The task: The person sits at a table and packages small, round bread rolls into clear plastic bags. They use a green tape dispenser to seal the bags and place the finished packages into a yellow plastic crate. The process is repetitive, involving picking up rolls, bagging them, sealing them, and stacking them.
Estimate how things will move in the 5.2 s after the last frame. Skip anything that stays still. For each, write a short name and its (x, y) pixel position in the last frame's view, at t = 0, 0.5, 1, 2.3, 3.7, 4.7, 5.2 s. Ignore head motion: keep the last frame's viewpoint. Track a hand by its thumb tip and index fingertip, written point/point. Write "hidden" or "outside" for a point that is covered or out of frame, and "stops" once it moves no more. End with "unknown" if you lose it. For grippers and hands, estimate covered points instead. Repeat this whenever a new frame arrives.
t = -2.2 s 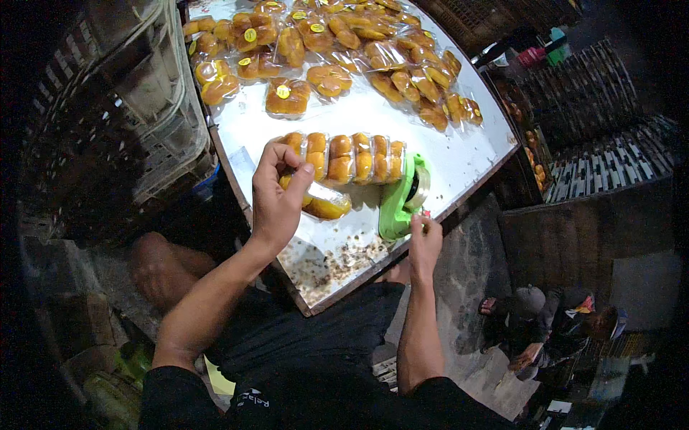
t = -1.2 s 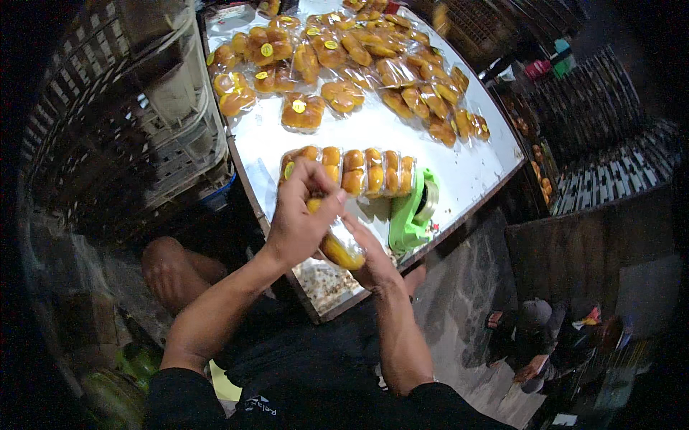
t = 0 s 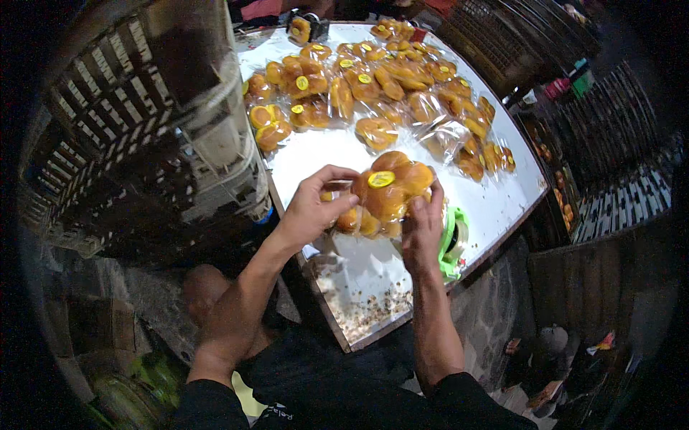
bag of bread rolls with yellow sticker: (336, 211) (336, 211) (336, 211) (336, 211) (336, 211) (428, 68) outside
square bag of bread rolls with yellow sticker: (392, 187) (400, 267) (401, 272) (385, 271) (377, 280) (409, 62) (238, 7)
row of sealed bread bags: (368, 220) (368, 220) (368, 220) (368, 220) (368, 220) (448, 93) hidden
left hand: (348, 196)/(349, 181) (374, 222)/(372, 216) (399, 237)/(391, 227) (381, 241)/(374, 237) (373, 229)/(362, 215) (442, 82)/(388, 36) unknown
right hand: (405, 197)/(430, 167) (432, 235)/(424, 238) (437, 237)/(429, 235) (399, 245)/(404, 243) (384, 253)/(384, 237) (460, 107)/(479, 107) unknown

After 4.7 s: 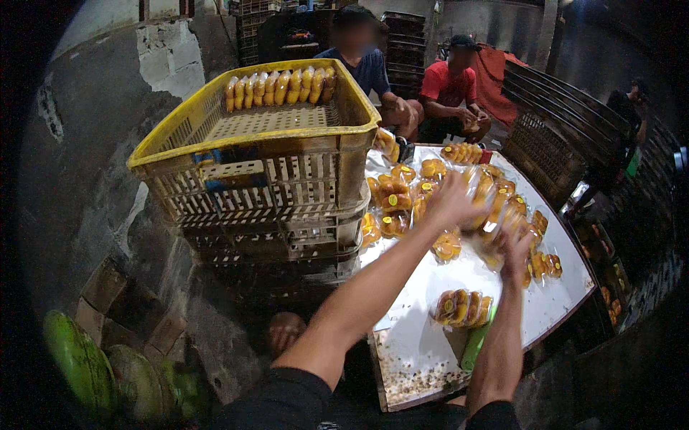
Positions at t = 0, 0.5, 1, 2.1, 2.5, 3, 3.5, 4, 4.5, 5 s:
bag of bread rolls with yellow sticker: (481, 193) (371, 131) (288, 96) hidden hidden hidden hidden hidden hidden hidden
square bag of bread rolls with yellow sticker: (469, 189) (366, 135) (276, 100) hidden hidden hidden hidden hidden hidden hidden
bagged flower-shaped bread: (446, 246) (446, 246) (446, 246) (446, 246) (442, 237) (432, 304) (439, 307) (422, 318) (438, 305) (418, 324)
row of sealed bread bags: (497, 211) (308, 33) (314, 95) hidden hidden hidden hidden hidden hidden hidden
left hand: (489, 204)/(456, 169) (309, 29)/(290, 38) (277, 78)/(277, 89) (437, 290)/(427, 271) (420, 265)/(411, 248) (427, 293)/(417, 298) (428, 284)/(429, 282) (421, 272)/(421, 271) (438, 286)/(439, 287) (428, 297)/(421, 259)
right hand: (506, 221)/(523, 220) outside (399, 84)/(400, 80) (476, 238)/(478, 247) (441, 237)/(463, 241) (457, 304)/(449, 303) (464, 299)/(463, 300) (475, 295)/(472, 294) (440, 305)/(457, 289) (441, 310)/(445, 297)

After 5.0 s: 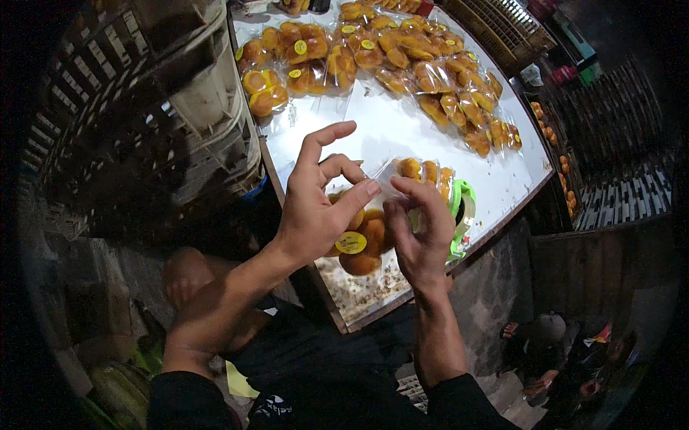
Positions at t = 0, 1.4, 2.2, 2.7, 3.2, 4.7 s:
bagged flower-shaped bread: (360, 236) (401, 221) (365, 159) (386, 171) stops
bag of golden rolls with yellow sticker: hidden hidden (461, 106) (447, 108) (438, 111) (399, 247)
left hand: (368, 187)/(347, 123) (393, 195)/(382, 192) (377, 163)/(368, 150) (367, 138)/(356, 139) (351, 117)/(356, 124) (381, 185)/(363, 159)
right hand: (392, 205)/(397, 187) (446, 258)/(437, 266) (426, 154)/(431, 148) (434, 113)/(442, 109) (451, 102)/(466, 107) (469, 208)/(459, 204)

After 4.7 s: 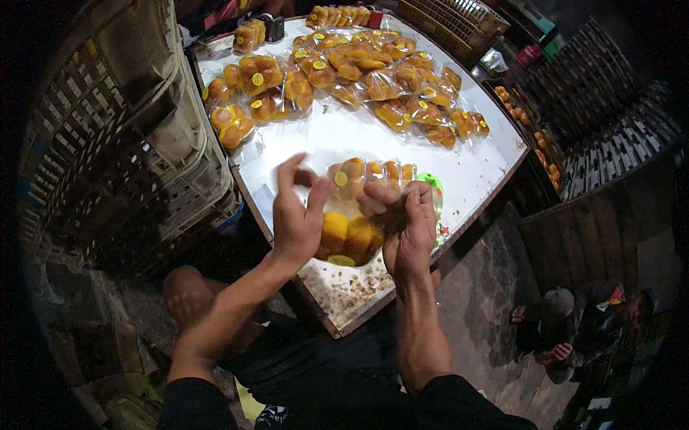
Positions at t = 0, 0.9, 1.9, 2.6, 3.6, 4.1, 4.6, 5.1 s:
bagged flower-shaped bread: (347, 177) (347, 177) (347, 177) (347, 177) (335, 176) (207, 93) hidden hidden
bag of golden rolls with yellow sticker: (348, 236) (333, 236) (335, 214) (345, 228) (318, 168) (175, 84) hidden hidden
row of sealed bread bags: (391, 175) (391, 175) (391, 175) (391, 175) (367, 179) hidden hidden hidden
left hand: (326, 186)/(307, 166) (335, 191)/(311, 147) (328, 187)/(311, 167) (339, 201)/(326, 188) (349, 190)/(304, 165) unknown
right hand: (415, 192)/(406, 190) (350, 212)/(350, 189) (433, 229)/(440, 228) (369, 226)/(366, 228) (370, 180)/(395, 163) unknown

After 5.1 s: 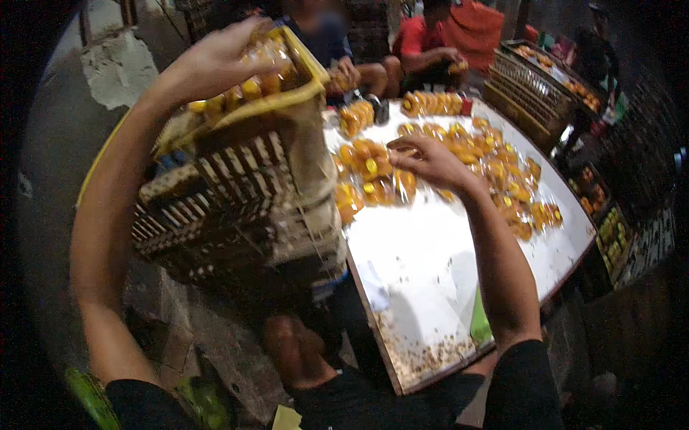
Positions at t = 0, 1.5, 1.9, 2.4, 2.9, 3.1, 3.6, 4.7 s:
bagged flower-shaped bread: hidden (424, 239) (422, 274) (425, 276) (433, 296) (434, 289) (422, 301) (430, 292)
left hand: (277, 76)/(272, 43) (401, 229)/(404, 232) (410, 234)/(414, 238) (413, 246)/(422, 244) (436, 277)/(429, 262) (430, 259)/(433, 263) (437, 276)/(430, 243) (431, 266)/(426, 255)
right hand: (390, 157)/(390, 149) (453, 245)/(461, 230) (451, 263)/(450, 260) (470, 267)/(469, 268) (473, 268)/(469, 263) (443, 279)/(474, 254) (439, 282)/(444, 273) (502, 312)/(498, 322)

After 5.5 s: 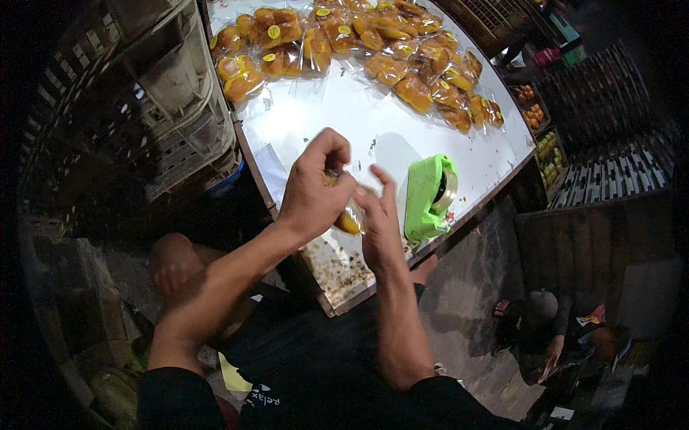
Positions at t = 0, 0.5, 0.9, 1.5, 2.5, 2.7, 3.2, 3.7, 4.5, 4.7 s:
bagged flower-shaped bread: (344, 210) (395, 179) (420, 179) stops
stack of plastic crates with yellow top crate: (129, 113) (129, 113) (129, 113) (85, 91) (81, 159) (81, 159) hidden hidden hidden hidden
left hand: (346, 170)/(339, 159) (406, 157)/(395, 161) outside unknown
right hand: (356, 190)/(360, 174) (441, 210)/(443, 201) (410, 212)/(404, 206) (428, 216)/(423, 210) (354, 170)/(353, 166) (390, 178)/(389, 172) (404, 193)/(401, 197) (328, 127)/(334, 136) (422, 307)/(440, 293) (450, 349)/(463, 354)

